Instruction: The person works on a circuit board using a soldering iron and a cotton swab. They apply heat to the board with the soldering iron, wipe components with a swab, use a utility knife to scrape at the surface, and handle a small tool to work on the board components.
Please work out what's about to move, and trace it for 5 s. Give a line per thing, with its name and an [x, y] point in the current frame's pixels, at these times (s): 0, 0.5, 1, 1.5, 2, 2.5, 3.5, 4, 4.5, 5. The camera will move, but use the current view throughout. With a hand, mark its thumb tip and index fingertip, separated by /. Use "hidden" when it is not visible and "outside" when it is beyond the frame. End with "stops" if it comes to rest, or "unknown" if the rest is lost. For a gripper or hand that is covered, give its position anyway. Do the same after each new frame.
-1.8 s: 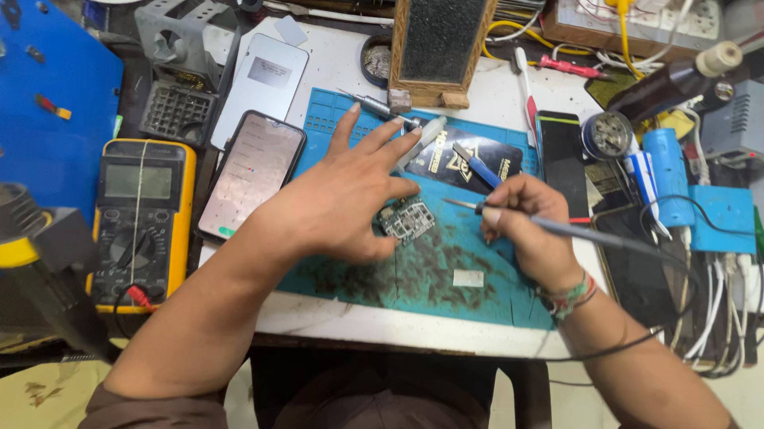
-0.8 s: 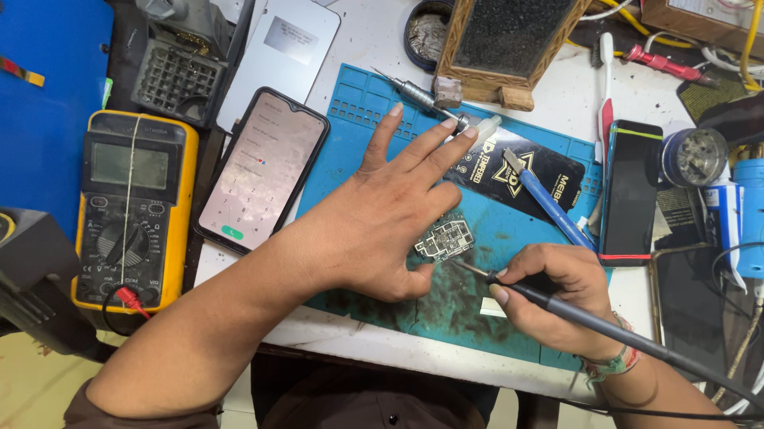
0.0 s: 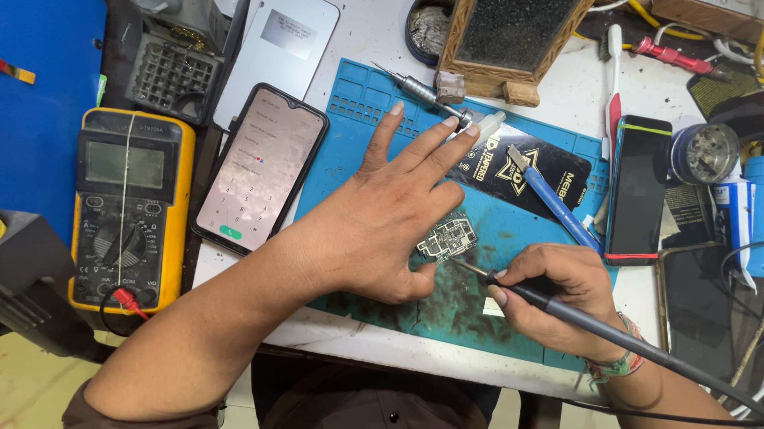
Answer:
left hand: [421, 271]/[435, 203] [422, 272]/[435, 204] [425, 269]/[435, 205] [309, 195]/[229, 118] [306, 197]/[220, 102] [429, 273]/[456, 236] [432, 267]/[449, 230] [432, 268]/[450, 229] [432, 269]/[447, 231] [431, 271]/[446, 234]

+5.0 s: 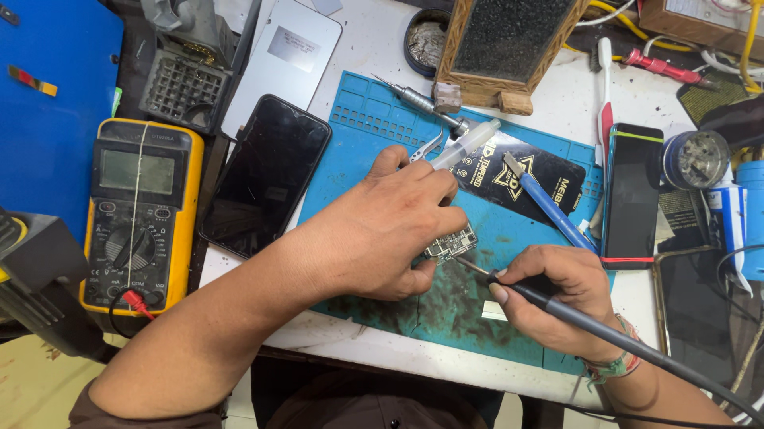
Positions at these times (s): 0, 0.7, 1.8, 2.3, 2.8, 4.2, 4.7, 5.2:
clear plastic syringe: [458, 149] [458, 149] [458, 149] [458, 149] [458, 149] [478, 140] stops
left hand: [425, 270]/[439, 234] [425, 269]/[439, 232] [424, 271]/[438, 234] [423, 272]/[439, 234] [423, 271]/[439, 235] [432, 272]/[431, 212] [425, 274]/[432, 223] [425, 275]/[434, 223]

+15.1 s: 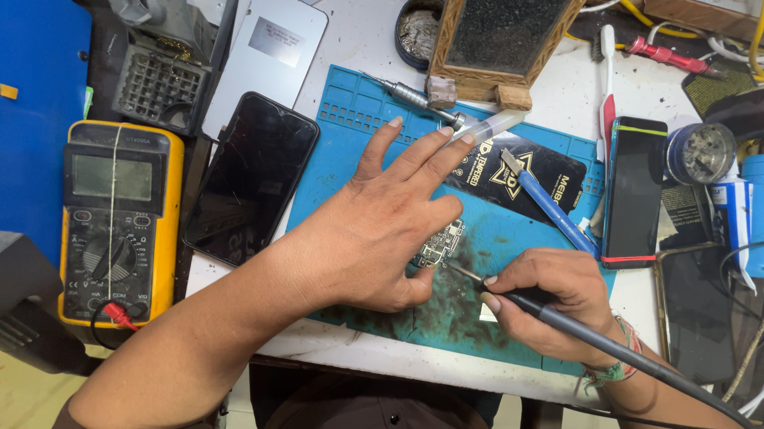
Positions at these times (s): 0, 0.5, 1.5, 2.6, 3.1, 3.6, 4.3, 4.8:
soldering iron: [556, 319] [556, 320] [556, 317] [584, 320] [585, 292] [153, 119] outside outside
small circuit board: [437, 242] [437, 242] [437, 241] [439, 237] [428, 228] [419, 255] stops
left hand: [424, 273]/[430, 221] [423, 273]/[429, 220] [423, 271]/[431, 220] [423, 268]/[434, 210] [424, 259]/[426, 190] [227, 411]/[210, 405] outside outside
right hand: [490, 300]/[496, 289] [490, 299]/[494, 288] [492, 296]/[497, 285] [522, 275]/[530, 270] [540, 238]/[563, 237] [155, 92]/[141, 51] [68, 13]/outside [88, 8]/outside

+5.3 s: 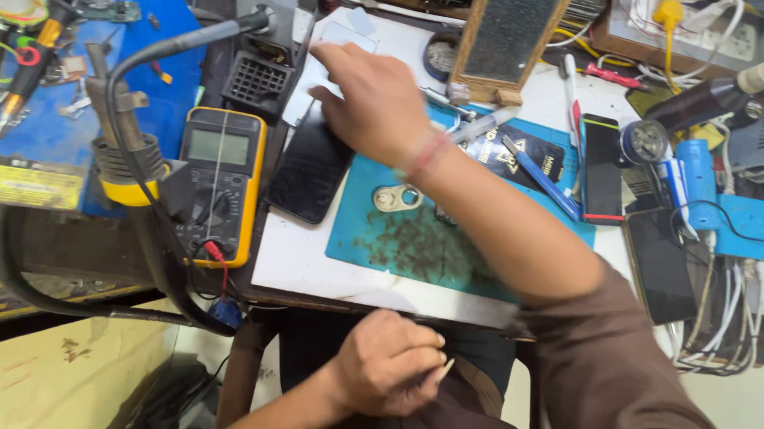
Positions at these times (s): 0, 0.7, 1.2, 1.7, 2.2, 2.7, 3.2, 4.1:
small circuit board: [444, 214] [463, 208] [460, 206] [462, 203] [460, 205] [459, 207] stops
red and white toothbrush: [574, 107] [584, 103] [564, 181] [548, 208] [536, 207] [544, 190] [537, 203] [532, 205]
left hand: [441, 365]/[438, 357] [453, 237]/[446, 189] [447, 233]/[451, 189] [448, 227]/[456, 193] [449, 230]/[459, 193] [451, 227]/[460, 192] [450, 229]/[460, 191] [449, 233]/[456, 196]
right hand: [317, 96]/[316, 55] [569, 104]/[585, 102] [539, 183]/[535, 179] [514, 218]/[510, 209] [508, 220]/[504, 215] [516, 217]/[504, 212] [506, 212]/[503, 207] [501, 216]/[496, 209]

